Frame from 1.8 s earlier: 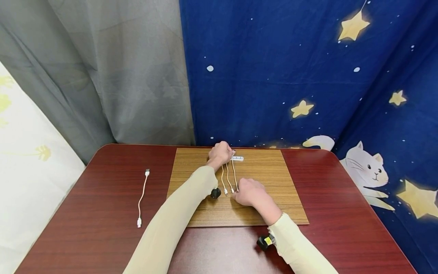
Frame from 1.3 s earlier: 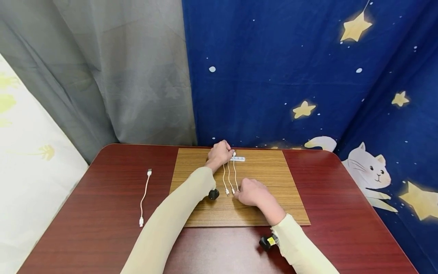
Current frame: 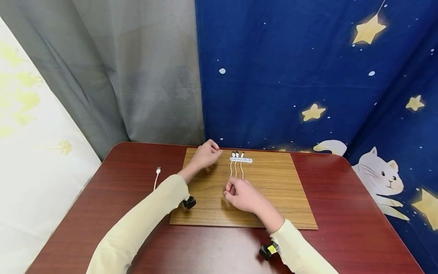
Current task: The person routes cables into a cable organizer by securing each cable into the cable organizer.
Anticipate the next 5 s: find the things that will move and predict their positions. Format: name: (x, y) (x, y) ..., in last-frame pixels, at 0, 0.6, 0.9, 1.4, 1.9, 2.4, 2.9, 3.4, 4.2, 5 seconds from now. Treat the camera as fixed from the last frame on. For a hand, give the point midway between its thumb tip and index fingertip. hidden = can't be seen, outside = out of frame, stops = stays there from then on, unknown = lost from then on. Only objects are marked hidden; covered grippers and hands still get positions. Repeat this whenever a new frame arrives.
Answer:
short white USB cable: (155, 186) (155, 186) (155, 186) (155, 186) (155, 186) (155, 186) (153, 195) (152, 196) (154, 194) (156, 192)
left hand: (215, 151) (199, 156) (191, 157) (173, 159) (162, 163) (154, 168) (152, 170) stops
right hand: (222, 193) (214, 198) (212, 198) (204, 198) (190, 203) (170, 214) (152, 219) (146, 221) (152, 222) (157, 221)

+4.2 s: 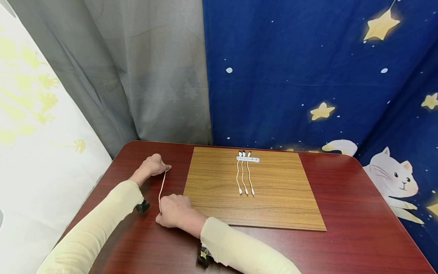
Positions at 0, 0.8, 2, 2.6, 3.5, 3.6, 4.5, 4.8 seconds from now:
short white USB cable: (162, 190) (162, 192) (176, 187) (178, 184) (196, 181) (197, 181) (202, 180) (203, 179)
left hand: (162, 169) (161, 170) (167, 163) (172, 158) (186, 153) (187, 153) (192, 152) (193, 152)
right hand: (160, 218) (164, 217) (172, 214) (178, 209) (192, 206) (193, 205) (198, 205) (199, 204)

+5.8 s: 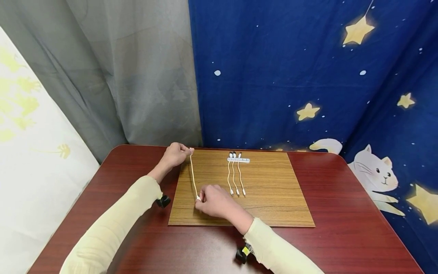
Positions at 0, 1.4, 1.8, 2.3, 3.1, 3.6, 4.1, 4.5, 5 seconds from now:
short white USB cable: (194, 176) (201, 174) (203, 174) (206, 173) (210, 173) (212, 172) (216, 172) (218, 172) (221, 171)
left hand: (187, 153) (196, 151) (198, 151) (201, 150) (205, 150) (208, 150) (212, 149) (214, 150) (216, 149)
right hand: (196, 204) (203, 202) (204, 202) (208, 202) (211, 202) (213, 201) (215, 201) (218, 200) (222, 199)

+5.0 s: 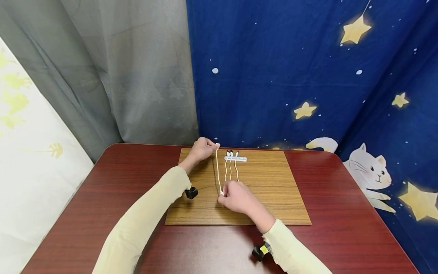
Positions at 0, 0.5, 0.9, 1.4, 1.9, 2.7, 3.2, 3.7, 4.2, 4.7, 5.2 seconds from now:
short white USB cable: (218, 170) (220, 169) (222, 168) (226, 168) (228, 168) (232, 167) (233, 167) (235, 168) stops
left hand: (213, 147) (215, 147) (218, 147) (223, 148) (226, 147) (229, 146) (232, 146) (235, 146) (236, 148) stops
right hand: (219, 198) (222, 197) (224, 196) (227, 194) (228, 194) (231, 194) (234, 192) (234, 193) (238, 192) stops

